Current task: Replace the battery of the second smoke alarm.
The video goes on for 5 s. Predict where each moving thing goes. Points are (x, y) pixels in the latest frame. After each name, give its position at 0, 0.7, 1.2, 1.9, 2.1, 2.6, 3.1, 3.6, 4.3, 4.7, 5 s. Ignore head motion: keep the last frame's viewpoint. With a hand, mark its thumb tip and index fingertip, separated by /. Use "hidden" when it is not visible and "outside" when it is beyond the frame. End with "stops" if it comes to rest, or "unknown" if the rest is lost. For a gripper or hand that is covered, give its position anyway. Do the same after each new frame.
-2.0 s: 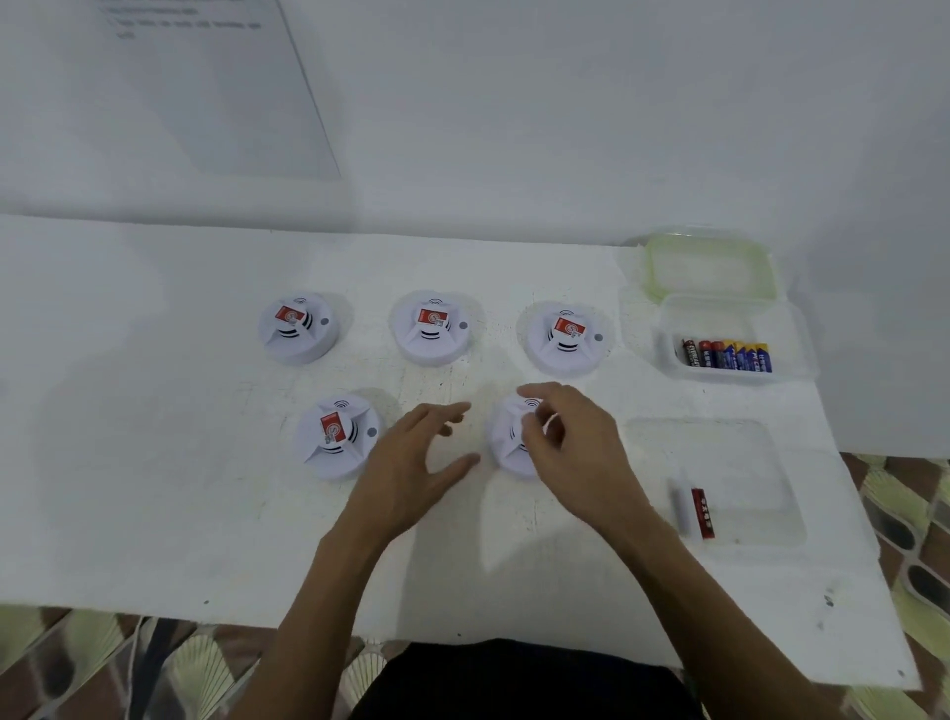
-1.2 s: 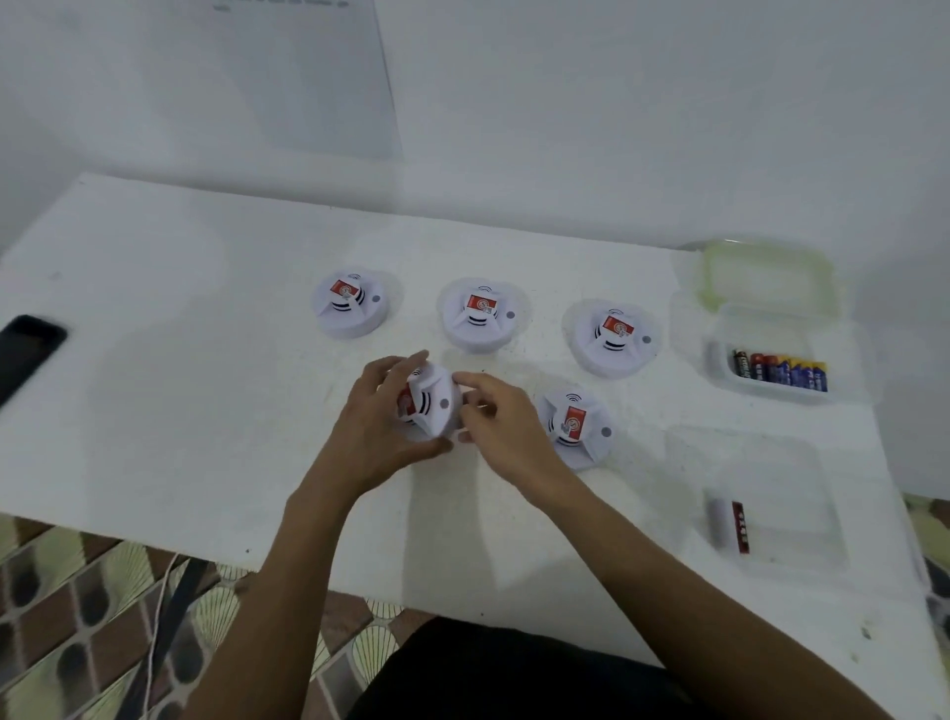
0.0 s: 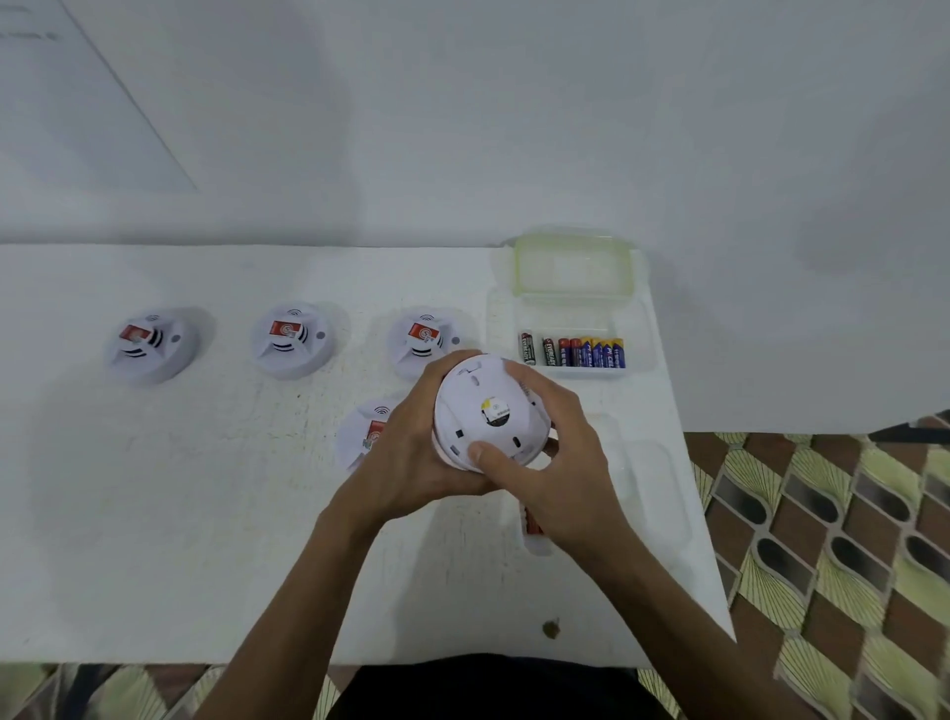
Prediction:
white round smoke alarm: (487, 416) (490, 419) (428, 405) (446, 401) (454, 397) (473, 402) (473, 414) (470, 418) (478, 426) (492, 442) (496, 456)
white plastic mounting plate: (493, 411) (497, 418) (506, 385) (510, 416) (528, 422) stops
green AA battery: hidden hidden (448, 427) (460, 421) (469, 417) (486, 427) (497, 434) (578, 438) (562, 518) stops
black AA battery: hidden hidden (437, 413) (449, 407) (459, 402) (484, 411) (484, 423) (480, 429) (490, 442) (493, 460) (510, 467)
left hand: (510, 448)/(463, 363) (507, 468)/(476, 373) (454, 445)/(418, 348) (477, 437)/(438, 340) (478, 437)/(445, 340) (500, 443)/(462, 340) (491, 451)/(465, 363) (494, 456)/(458, 360) (502, 469)/(470, 366) (532, 491)/(511, 386) (499, 551)/(471, 403)
right hand: (470, 447)/(513, 368) (498, 410)/(520, 395) (526, 386)/(521, 389) (508, 399)/(493, 402) (511, 396)/(513, 398) (496, 421)/(506, 410) (506, 434)/(526, 429) (586, 431)/(592, 425) (565, 447)/(553, 447) (505, 458)/(480, 456) (509, 496)/(479, 480)

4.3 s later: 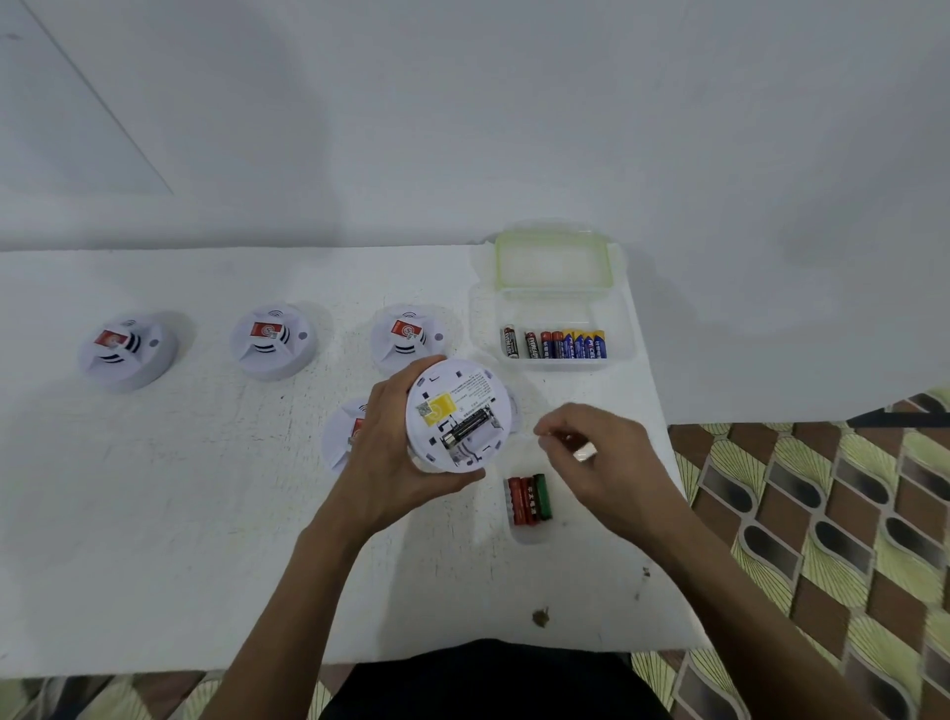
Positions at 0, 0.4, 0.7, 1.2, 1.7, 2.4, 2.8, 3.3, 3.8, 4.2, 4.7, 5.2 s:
white round smoke alarm: (459, 416) (472, 428) (477, 444) (483, 429) (463, 419) (452, 422) (451, 419) (452, 408) (453, 405) (453, 411) (451, 421) (446, 416)
black AA battery: (468, 426) (472, 443) (488, 449) (529, 416) (557, 500) stops
black and silver Eveready battery: (509, 341) (509, 341) (509, 341) (509, 341) (509, 341) (509, 341) (511, 346) (512, 319) (475, 408) (467, 419) (462, 433) (456, 427)
left hand: (484, 458)/(450, 358) (514, 478)/(491, 375) (482, 537)/(454, 396) (511, 473)/(493, 364) (485, 479)/(452, 361) (475, 475)/(449, 363) (477, 470)/(444, 361) (478, 465)/(445, 352) (478, 455)/(452, 362) (483, 461)/(451, 345) (479, 479)/(448, 367) (475, 472)/(441, 361)
right hand: (547, 436)/(536, 436) (488, 448)/(463, 447) (494, 485)/(463, 471) (533, 425)/(531, 406) (554, 489)/(554, 478) (522, 336)/(514, 313) (511, 353)/(510, 342) (516, 320)/(527, 304) (486, 420)/(477, 403) (485, 427)/(447, 425) (540, 342)/(520, 328) (529, 353)/(528, 337)

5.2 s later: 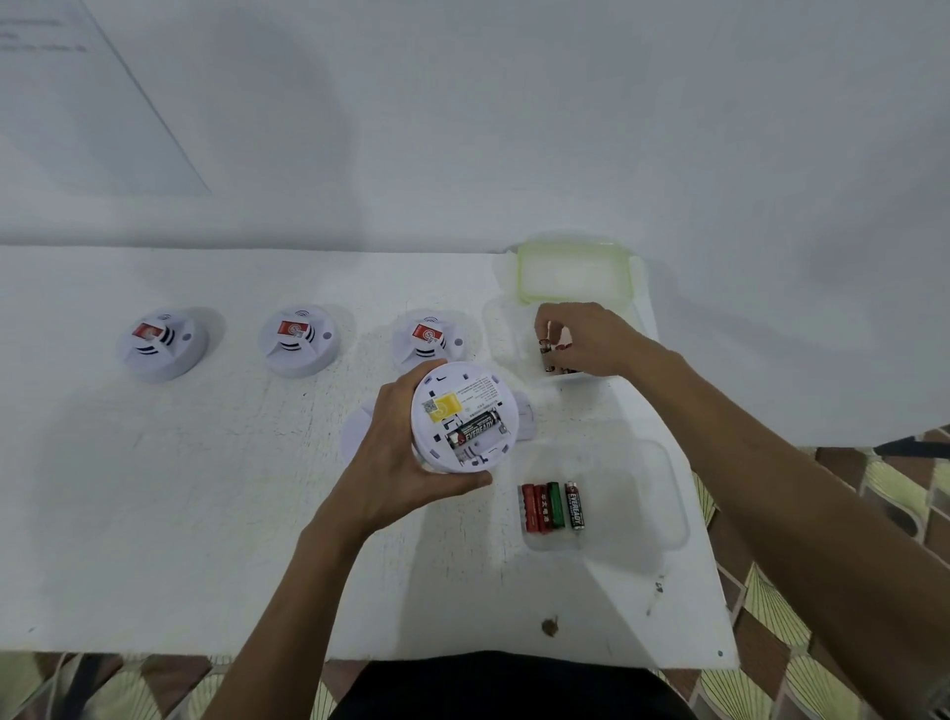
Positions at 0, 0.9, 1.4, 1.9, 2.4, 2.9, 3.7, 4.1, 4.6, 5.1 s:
white round smoke alarm: (465, 417) (470, 405) (469, 403) (436, 416) (440, 420) (408, 417) (355, 395) (335, 395) (334, 393) (352, 400)
white plastic mounting plate: (525, 416) hidden hidden (507, 419) (502, 417) (488, 407) (412, 377) (386, 400) (375, 397) (368, 401)
black and silver Eveready battery: (475, 428) (488, 417) (482, 420) (448, 449) (443, 449) (358, 428) (201, 381) hidden hidden hidden
black and silver Eveready battery: (549, 353) (498, 428) (489, 435) (457, 458) (454, 461) (371, 441) (224, 398) hidden hidden hidden
left hand: (491, 474)/(462, 363) (498, 455)/(457, 348) (497, 444)/(451, 350) (472, 473)/(431, 363) (472, 473)/(425, 363) (433, 465)/(397, 361) (379, 453)/(364, 343) (347, 451)/(354, 353) (344, 430)/(349, 338) (337, 428)/(361, 365)
right hand: (547, 362)/(546, 345) (515, 415)/(521, 404) (504, 426)/(503, 412) (504, 410)/(493, 385) (503, 431)/(498, 407) (495, 432)/(495, 400) (384, 383)/(413, 383) (351, 394)/(392, 385) (340, 400)/(375, 378) (331, 409)/(359, 378)

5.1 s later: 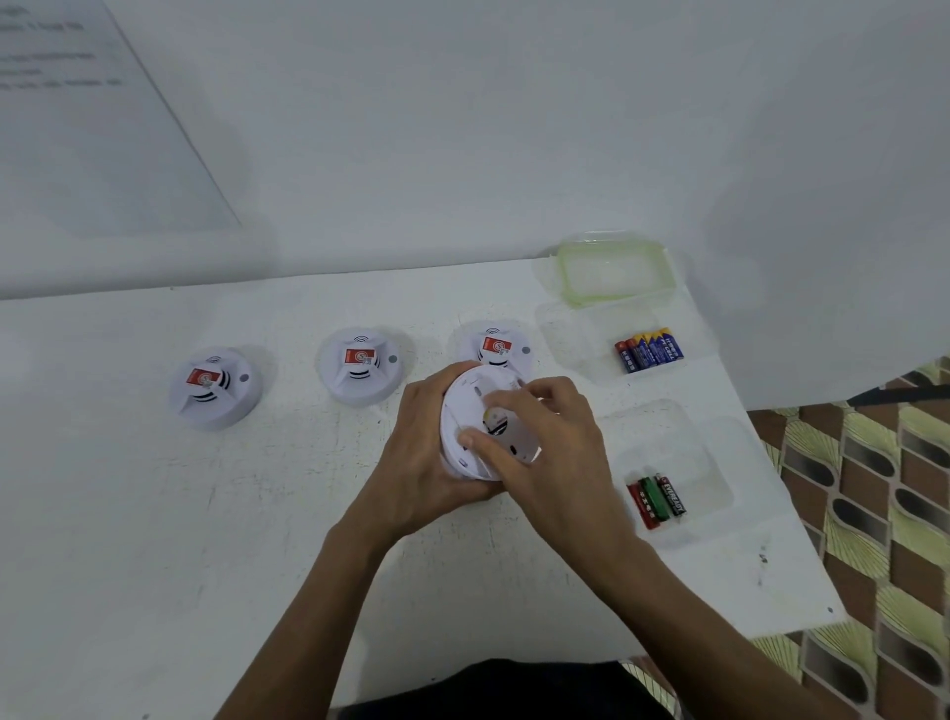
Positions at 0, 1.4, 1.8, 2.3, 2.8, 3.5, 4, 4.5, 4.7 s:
white round smoke alarm: (488, 423) (496, 432) (496, 437) stops
left hand: (510, 454)/(476, 387) (518, 495)/(487, 375) (515, 504)/(480, 381) (512, 506)/(479, 379) (507, 502)/(478, 385) (504, 500)/(472, 377) (502, 501)/(470, 380) (502, 504)/(469, 382) (513, 492)/(482, 384)
right hand: (467, 436)/(483, 400) (544, 431)/(526, 376) (544, 436)/(528, 381) (542, 435)/(526, 382) (535, 448)/(528, 383) (530, 478)/(530, 387) stops

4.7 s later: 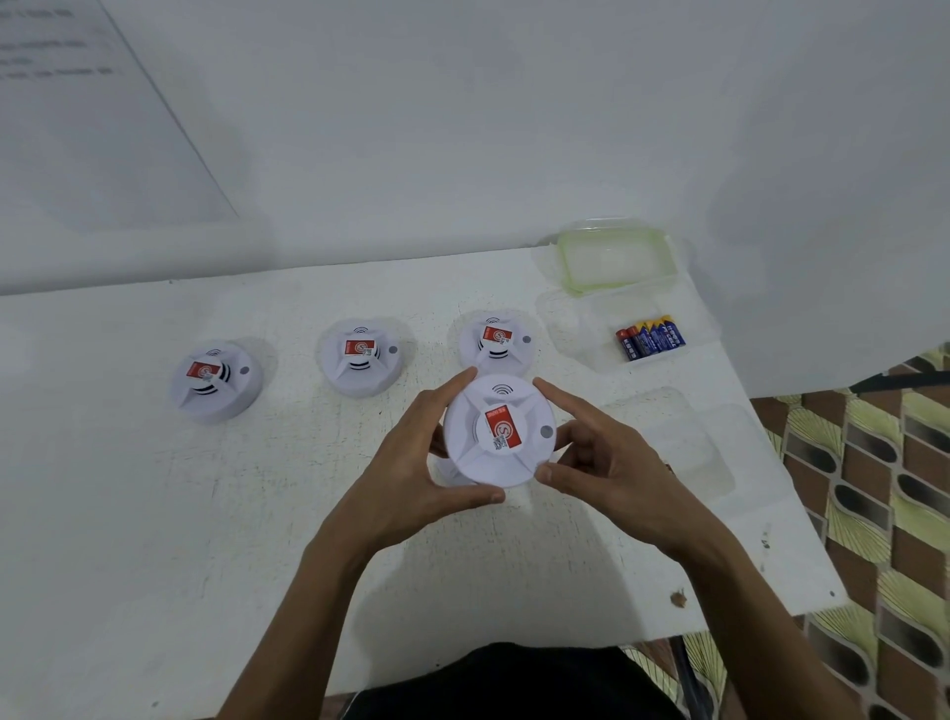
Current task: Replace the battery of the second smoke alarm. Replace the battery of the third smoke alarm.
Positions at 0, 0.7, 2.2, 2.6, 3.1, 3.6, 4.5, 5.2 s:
white round smoke alarm: (499, 430) (500, 431) (336, 468) (337, 462) stops
white round smoke alarm: (496, 343) (496, 343) (496, 343) (496, 343) (496, 343) (496, 343) (504, 343) (620, 296)
left hand: (515, 480)/(482, 372) (492, 484)/(470, 386) (340, 524)/(316, 433) (334, 504)/(316, 428) (349, 486)/(331, 408) (563, 379)/(553, 336) (539, 370)/(514, 311) (657, 336)/(608, 244)
right hand: (533, 465)/(533, 375) (533, 465)/(535, 378) (350, 507)/(361, 423) (343, 496)/(360, 427) (371, 465)/(378, 412) (607, 338)/(596, 317) (646, 321)/(631, 310) (642, 296)/(626, 279)

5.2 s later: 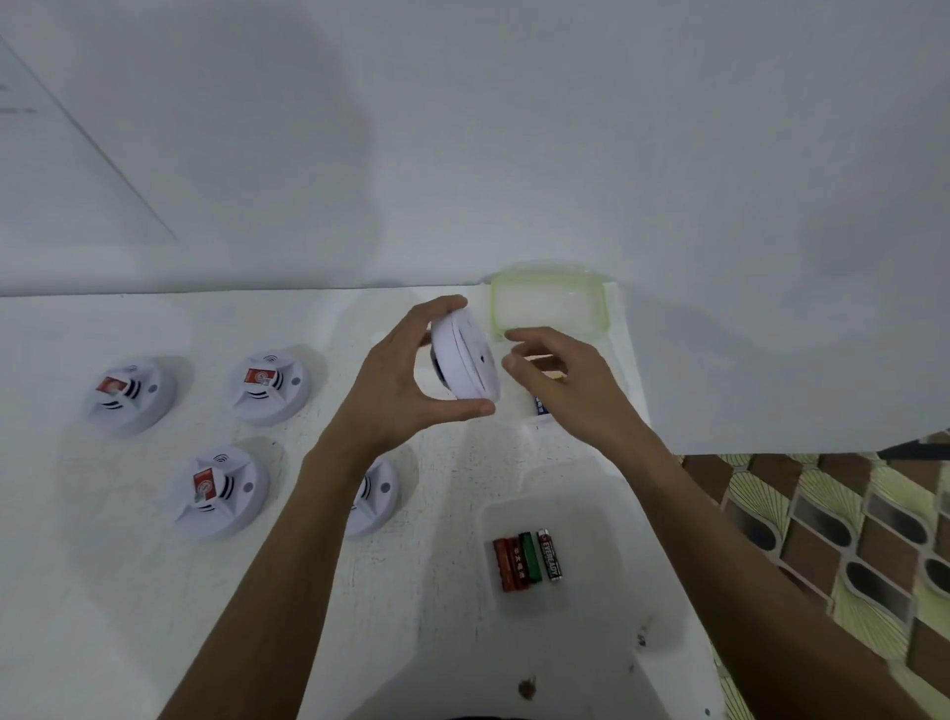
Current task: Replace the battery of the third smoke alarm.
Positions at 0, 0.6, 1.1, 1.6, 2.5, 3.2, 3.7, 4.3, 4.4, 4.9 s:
white round smoke alarm: (462, 358) (492, 384) (476, 401) (465, 407) (413, 406) (417, 412) (415, 412) (411, 424) (412, 424) (410, 451)
white plastic mounting plate: (479, 355) (499, 385) (483, 403) (479, 416) (495, 470) (491, 472) (468, 505) stops
black and silver Eveready battery: hidden hidden hidden hidden (433, 429) (435, 435) (435, 436) (442, 438) (439, 441) (507, 473)
left hand: (496, 404)/(464, 301) (515, 440)/(482, 326) (495, 454)/(472, 345) (478, 465)/(465, 355) (440, 467)/(398, 356) (444, 469)/(405, 359) (451, 469)/(403, 354) (458, 460)/(428, 378) (458, 461)/(427, 373) (456, 494)/(426, 403)
right hand: (508, 356)/(504, 334) (470, 417)/(513, 338) (464, 436)/(498, 353) (474, 407)/(488, 397) (515, 444)/(494, 431) (498, 462)/(498, 450) (449, 434)/(458, 423) (434, 443)/(458, 423) (439, 442)/(463, 424) (515, 469)/(525, 457)

